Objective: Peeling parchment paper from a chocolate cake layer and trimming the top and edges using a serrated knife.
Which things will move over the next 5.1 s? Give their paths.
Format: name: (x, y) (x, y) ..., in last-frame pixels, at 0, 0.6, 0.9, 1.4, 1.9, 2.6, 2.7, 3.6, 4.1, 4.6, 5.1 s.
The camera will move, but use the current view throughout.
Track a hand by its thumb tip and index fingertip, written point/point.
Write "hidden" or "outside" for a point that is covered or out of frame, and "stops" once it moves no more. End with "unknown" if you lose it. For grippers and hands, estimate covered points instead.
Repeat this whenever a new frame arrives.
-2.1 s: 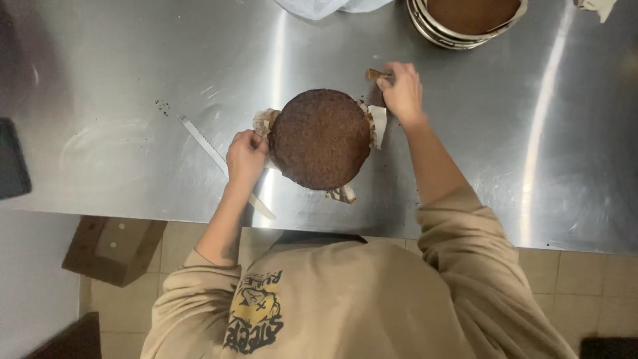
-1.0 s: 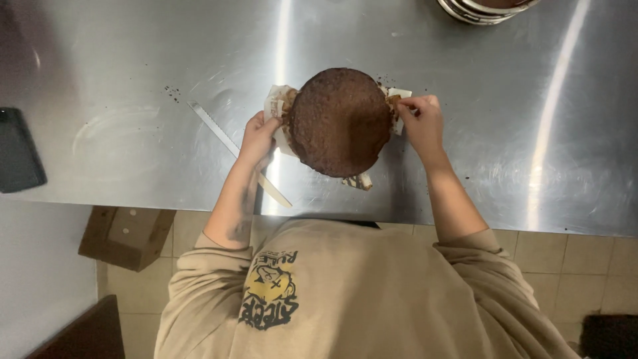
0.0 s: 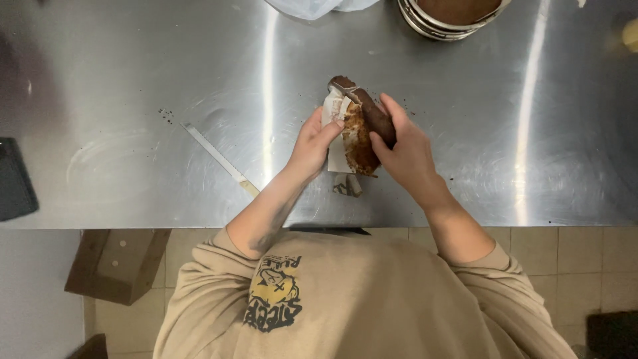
round chocolate cake layer: (367, 115) (369, 106) (365, 100) (365, 107) (385, 116) (389, 120) (389, 120) (386, 120) (392, 126) (408, 134) (402, 127)
large rounded piece of stained parchment: (348, 135) (355, 103) (346, 103) (318, 99) (245, 83) (272, 99) stops
left hand: (340, 122)/(346, 106) (338, 119)/(339, 93) (382, 147)/(335, 95) (322, 117)/(324, 114) (233, 89)/(243, 88) (348, 104)/(342, 91) (350, 106)/(342, 92) (345, 115)/(338, 107) (356, 119)/(356, 114) (363, 141)/(362, 137) (351, 115)/(347, 111)
right hand: (371, 135)/(385, 93) (372, 133)/(385, 108) (372, 130)/(381, 107) (373, 122)/(382, 105) (403, 120)/(409, 104) (406, 128)/(410, 112) (407, 128)/(410, 112) (403, 128)/(408, 111) (398, 140)/(406, 111) (408, 129)/(413, 108) (407, 134)/(413, 114)

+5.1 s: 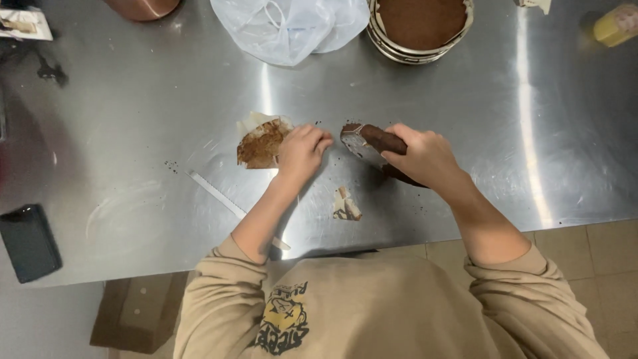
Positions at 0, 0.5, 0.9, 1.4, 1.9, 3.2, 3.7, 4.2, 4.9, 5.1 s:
round chocolate cake layer: (379, 148) (361, 162) (364, 156) (364, 179) (342, 174) (346, 173) (347, 177) (307, 155) (323, 158) (317, 152)
rectangular piece of stained parchment: hidden (377, 142) (395, 137) (388, 164) (382, 188) (378, 195) (375, 198) (357, 150) (367, 140) (349, 143)
left hand: (332, 143)/(328, 140) (337, 177)/(347, 177) (339, 179)/(340, 166) (345, 169)/(337, 145) (330, 151)/(329, 133) (345, 158)/(344, 137) (337, 169)/(335, 149) (284, 148)/(278, 137) (295, 149)/(275, 133) (322, 150)/(295, 128)
right hand: (385, 153)/(387, 135) (374, 184)/(371, 160) (341, 212)/(342, 174) (343, 149)/(337, 146) (336, 135)/(338, 131) (349, 124)/(354, 123) (360, 128)/(360, 126) (339, 168)/(349, 134) (368, 127)/(360, 131) (353, 130)/(347, 137)

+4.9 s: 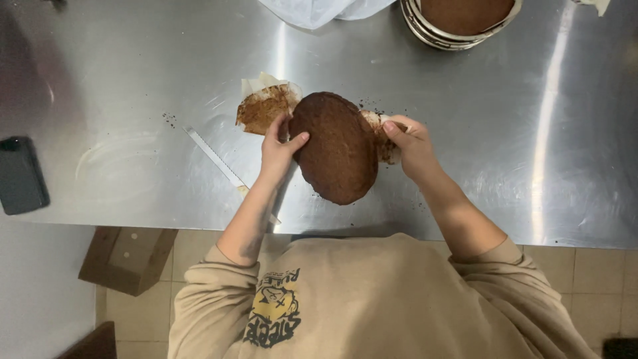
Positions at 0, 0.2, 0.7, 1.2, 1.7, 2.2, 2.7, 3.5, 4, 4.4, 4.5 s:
round chocolate cake layer: (334, 148) (327, 147) (280, 142) (293, 159) (290, 167) (294, 154) (299, 149) (294, 146) (320, 129) (318, 118) (319, 118)
rectangular piece of stained parchment: (384, 137) (363, 139) (322, 155) (305, 149) (307, 155) (329, 139) (362, 117) (380, 124) (399, 121) stops
left hand: (305, 135)/(285, 113) (333, 147)/(307, 115) (313, 156)/(300, 112) (287, 153)/(276, 120) (293, 146)/(289, 115) (280, 147)/(274, 117) (278, 148)/(270, 117) (286, 157)/(272, 114) (322, 153)/(311, 109) (321, 138)/(310, 98) (322, 136)/(310, 97)
right hand: (388, 123)/(378, 126) (371, 125)/(363, 132) (327, 137)/(322, 141) (312, 134)/(310, 140) (324, 143)/(322, 148) (356, 126)/(358, 133) (395, 102)/(395, 108) (385, 112)/(400, 98) (331, 141)/(332, 130) (326, 120)/(331, 120) (326, 120)/(332, 121)

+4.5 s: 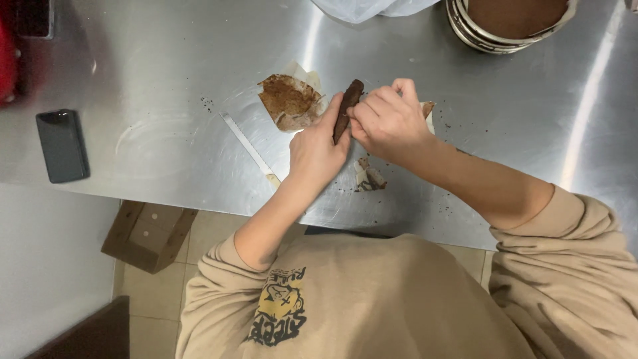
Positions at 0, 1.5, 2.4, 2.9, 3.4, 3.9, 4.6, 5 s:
round chocolate cake layer: (347, 112) (344, 123) (343, 116) (344, 116) (343, 114) (343, 116) (341, 127) (344, 130)
thin strip of stained parchment: hidden hidden hidden hidden hidden hidden (379, 96) (393, 93)
left hand: (348, 130)/(339, 91) (349, 137)/(344, 98) (342, 139)/(344, 100) (342, 137)/(346, 99) (344, 133)/(342, 97) (344, 138)/(345, 97) (335, 143)/(336, 104) (333, 148)/(334, 110)
right hand: (354, 113)/(360, 115) (351, 115)/(359, 113) (350, 121)/(353, 111) (351, 118)/(356, 116) (351, 113)/(356, 115) (354, 114)/(357, 112) (389, 88)/(386, 86) (407, 81)/(405, 78)

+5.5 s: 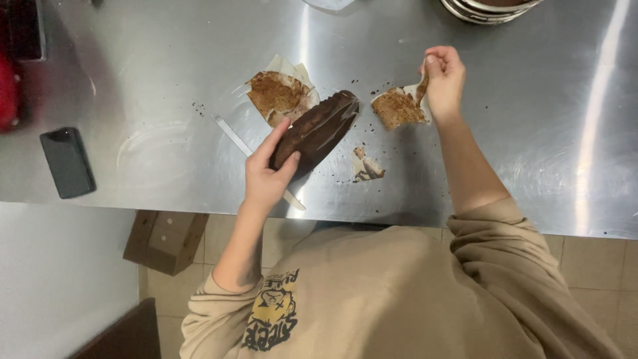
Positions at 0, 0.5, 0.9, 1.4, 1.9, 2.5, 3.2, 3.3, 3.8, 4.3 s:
round chocolate cake layer: (315, 135) (311, 146) (312, 157) (316, 149) (316, 150) (314, 150) (315, 149) (315, 150) (316, 147) (316, 144)
thin strip of stained parchment: (423, 82) (375, 82) stops
left hand: (297, 156)/(285, 122) (281, 172)/(289, 138) (275, 176)/(295, 137) (316, 156)/(311, 133) (320, 155)/(314, 133) (316, 154)/(308, 134) (316, 155)/(308, 136) (316, 155)/(308, 136) (318, 152)/(310, 132) (309, 145)/(299, 126)
right hand: (431, 55)/(426, 53) (408, 107)/(393, 100) (351, 149)/(358, 132) (346, 151)/(361, 140) (348, 147)/(363, 143) (345, 146)/(353, 139) (347, 142)/(364, 140) (347, 142)/(362, 142) (340, 155)/(351, 149) (365, 141)/(366, 137)

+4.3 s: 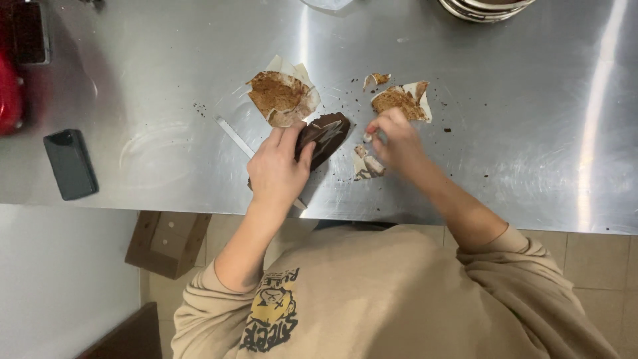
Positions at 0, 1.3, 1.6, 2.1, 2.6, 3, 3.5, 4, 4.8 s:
round chocolate cake layer: (317, 143) (319, 147) (320, 142) (322, 148) (316, 146) (315, 146) (322, 142) (327, 139) (337, 131)
left hand: (311, 144)/(300, 125) (319, 151)/(312, 129) (315, 146)/(306, 124) (320, 158)/(317, 131) (308, 159)/(313, 127) (301, 179)/(310, 124) (315, 168)/(324, 118) (321, 171)/(327, 121) (327, 169)/(327, 118)
right hand: (367, 138)/(368, 135) (344, 140)/(360, 132) (342, 171)/(356, 158) (345, 145)/(346, 127) (340, 138)/(330, 118) (338, 136)/(334, 104) (333, 144)/(330, 108) (339, 141)/(331, 111) (345, 145)/(353, 136)

